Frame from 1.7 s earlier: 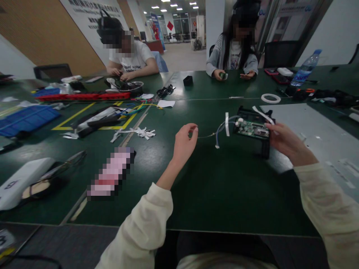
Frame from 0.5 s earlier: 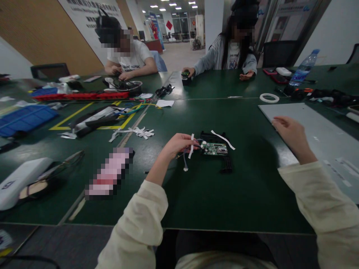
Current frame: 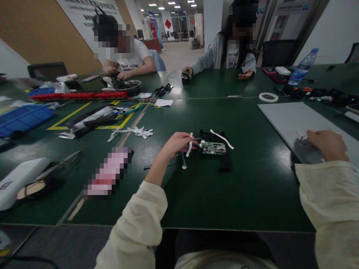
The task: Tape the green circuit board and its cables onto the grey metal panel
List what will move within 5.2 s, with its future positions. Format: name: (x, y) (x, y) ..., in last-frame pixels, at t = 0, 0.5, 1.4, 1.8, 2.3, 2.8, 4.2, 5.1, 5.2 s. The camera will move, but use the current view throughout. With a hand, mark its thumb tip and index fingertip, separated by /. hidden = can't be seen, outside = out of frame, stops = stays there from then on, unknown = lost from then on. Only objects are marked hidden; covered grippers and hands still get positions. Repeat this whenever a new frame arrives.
green circuit board on black bracket with cables: (214, 148) (214, 147) (218, 146) (214, 149) (216, 150) (215, 148) (208, 137) (204, 139) (207, 139)
grey metal panel: (315, 145) (315, 145) (315, 145) (315, 145) (314, 144) (314, 145) (269, 150) (232, 151) (230, 150)
white tape strip: (301, 137) (275, 139) (175, 146) (177, 146) (177, 146) (177, 145) (167, 138) (158, 141) (160, 139)
white tape strip: (190, 145) (190, 146) (190, 146) (189, 146) (191, 153) (190, 150) (185, 140) (179, 142) (181, 141)
curved white tape strip: (222, 138) (222, 138) (222, 139) (221, 139) (221, 138) (221, 137) (216, 122) stops
left hand: (196, 139)/(197, 141) (196, 138)/(197, 140) (193, 142)/(195, 141) (199, 141)/(198, 139) (203, 142)/(198, 139) (203, 144)/(198, 137) (196, 133)/(190, 126) (192, 133)/(187, 124) (195, 133)/(190, 124)

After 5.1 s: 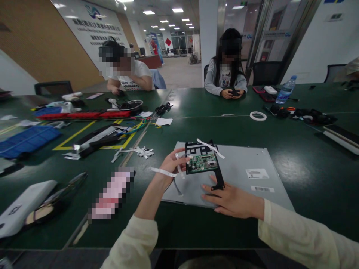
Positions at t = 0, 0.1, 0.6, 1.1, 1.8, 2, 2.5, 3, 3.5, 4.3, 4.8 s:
green circuit board on black bracket with cables: (202, 162) (204, 162) (211, 164) (213, 165) (211, 165) (211, 165) (214, 165) (216, 163) (216, 165) (221, 165) (215, 165)
grey metal panel: (225, 173) (225, 172) (221, 172) (221, 172) (217, 172) stops
white tape strip: (164, 172) (165, 171) (181, 165) (187, 168) (177, 172) (181, 171) (190, 175) (191, 176) (190, 175) (209, 170) (209, 170)
white tape strip: (179, 166) (181, 165) (192, 165) (194, 162) (197, 159) stops
curved white tape strip: (211, 148) (213, 148) (217, 154) (222, 156) (219, 156) (219, 156) (221, 155) (223, 154) stops
left hand: (191, 159)/(187, 149) (194, 159)/(189, 149) (203, 159)/(198, 151) (202, 160)/(197, 147) (187, 157)/(183, 150) (196, 160)/(190, 149) (208, 174)/(210, 153) (211, 170)/(210, 151) (202, 157)/(206, 151) (220, 157)/(222, 151) (219, 156)/(220, 152)
right hand: (218, 211)/(204, 198) (219, 209)/(205, 196) (231, 196)/(221, 192) (239, 160)/(235, 152) unknown

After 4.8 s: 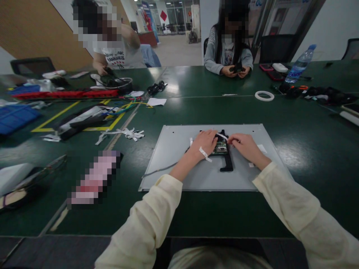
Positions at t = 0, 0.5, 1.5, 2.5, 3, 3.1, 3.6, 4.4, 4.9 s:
white tape strip: (205, 154) (205, 153) (176, 151) (151, 149) (157, 153) (160, 153) (168, 156) (179, 161) (177, 161)
white tape strip: (191, 142) (191, 142) (191, 151) (188, 154) (196, 154) (197, 152) (202, 152) (204, 149) (204, 149)
left hand: (216, 138)/(218, 134) (218, 138)/(219, 131) (191, 142)/(192, 140) (185, 141)/(183, 140) (192, 144)/(188, 139) (195, 145)/(191, 140) (199, 142)/(197, 137) (204, 146)/(202, 143) (206, 148)/(204, 132)
right hand: (234, 142)/(228, 144) (236, 142)/(234, 148) (219, 157)/(210, 151) (219, 157)/(210, 151) (207, 162)/(203, 151) (202, 164)/(199, 155) (205, 159)/(204, 160) (205, 158)/(203, 154) (206, 156)/(211, 147)

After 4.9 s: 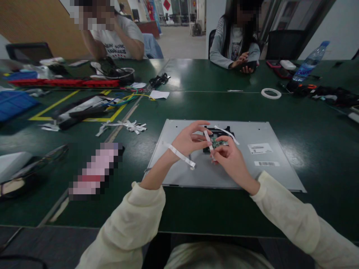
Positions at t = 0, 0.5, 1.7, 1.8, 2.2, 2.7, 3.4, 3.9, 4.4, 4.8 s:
white tape strip: (181, 155) (181, 152) (179, 151) (178, 150) (172, 145) (176, 148) (177, 151) (179, 147) (181, 147) (190, 159)
white tape strip: (210, 145) (210, 146) (202, 145) (202, 145) (195, 143) (195, 142) (196, 141) (196, 143) stops
left hand: (212, 144)/(210, 127) (212, 148)/(211, 135) (199, 133)/(199, 137) (197, 133)/(196, 137) (196, 137)/(193, 142) (195, 142)/(195, 141) (197, 142)/(196, 135) (196, 136)/(196, 128) (194, 130)/(193, 122) (205, 126)/(205, 118)
right hand: (212, 152)/(216, 143) (212, 154)/(214, 141) (212, 162)/(202, 157) (211, 164)/(201, 158) (209, 168)/(198, 162) (199, 177)/(193, 159) (199, 177)/(194, 160) (199, 178)/(194, 160) (203, 173)/(195, 163) (205, 160)/(199, 154)

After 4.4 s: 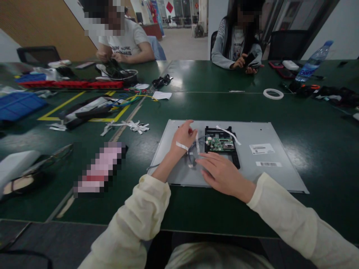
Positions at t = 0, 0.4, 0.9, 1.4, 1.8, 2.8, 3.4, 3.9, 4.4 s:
green circuit board on black bracket with cables: (220, 143) (220, 143) (220, 143) (220, 143) (220, 143) (220, 143) (218, 146) (236, 132) (274, 130)
grey metal panel: (222, 154) (222, 154) (222, 154) (222, 154) (222, 154) (222, 154) (219, 156) (245, 148) (285, 148)
white tape strip: (182, 146) (192, 158) (211, 147) (237, 156) (236, 156) (235, 158) hidden hidden hidden
white tape strip: (197, 143) (197, 143) (197, 143) (197, 143) (197, 143) (197, 143) (196, 141) (217, 127) (258, 120)
curved white tape strip: (229, 134) (229, 134) (229, 134) (229, 134) (229, 134) (229, 134) (228, 135) (247, 127) (288, 126)
left hand: (196, 130)/(194, 122) (206, 126)/(206, 118) (198, 121)/(202, 122) (233, 154)/(225, 162) (231, 155)/(226, 160) (219, 157)/(214, 160) (215, 155)/(213, 156) (218, 155)/(214, 158) (220, 156)/(216, 163)
right hand: (204, 172)/(196, 163) (206, 160)/(200, 154) (223, 145)/(224, 151) (241, 152)/(244, 159) (241, 154)/(244, 158) (252, 154)/(253, 152) (230, 192)/(221, 162) (234, 167)/(235, 146) (253, 148)/(266, 135)

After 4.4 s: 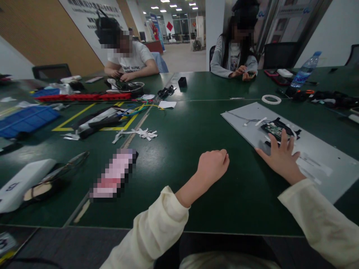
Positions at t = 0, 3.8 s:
grey metal panel: (289, 146) (319, 137)

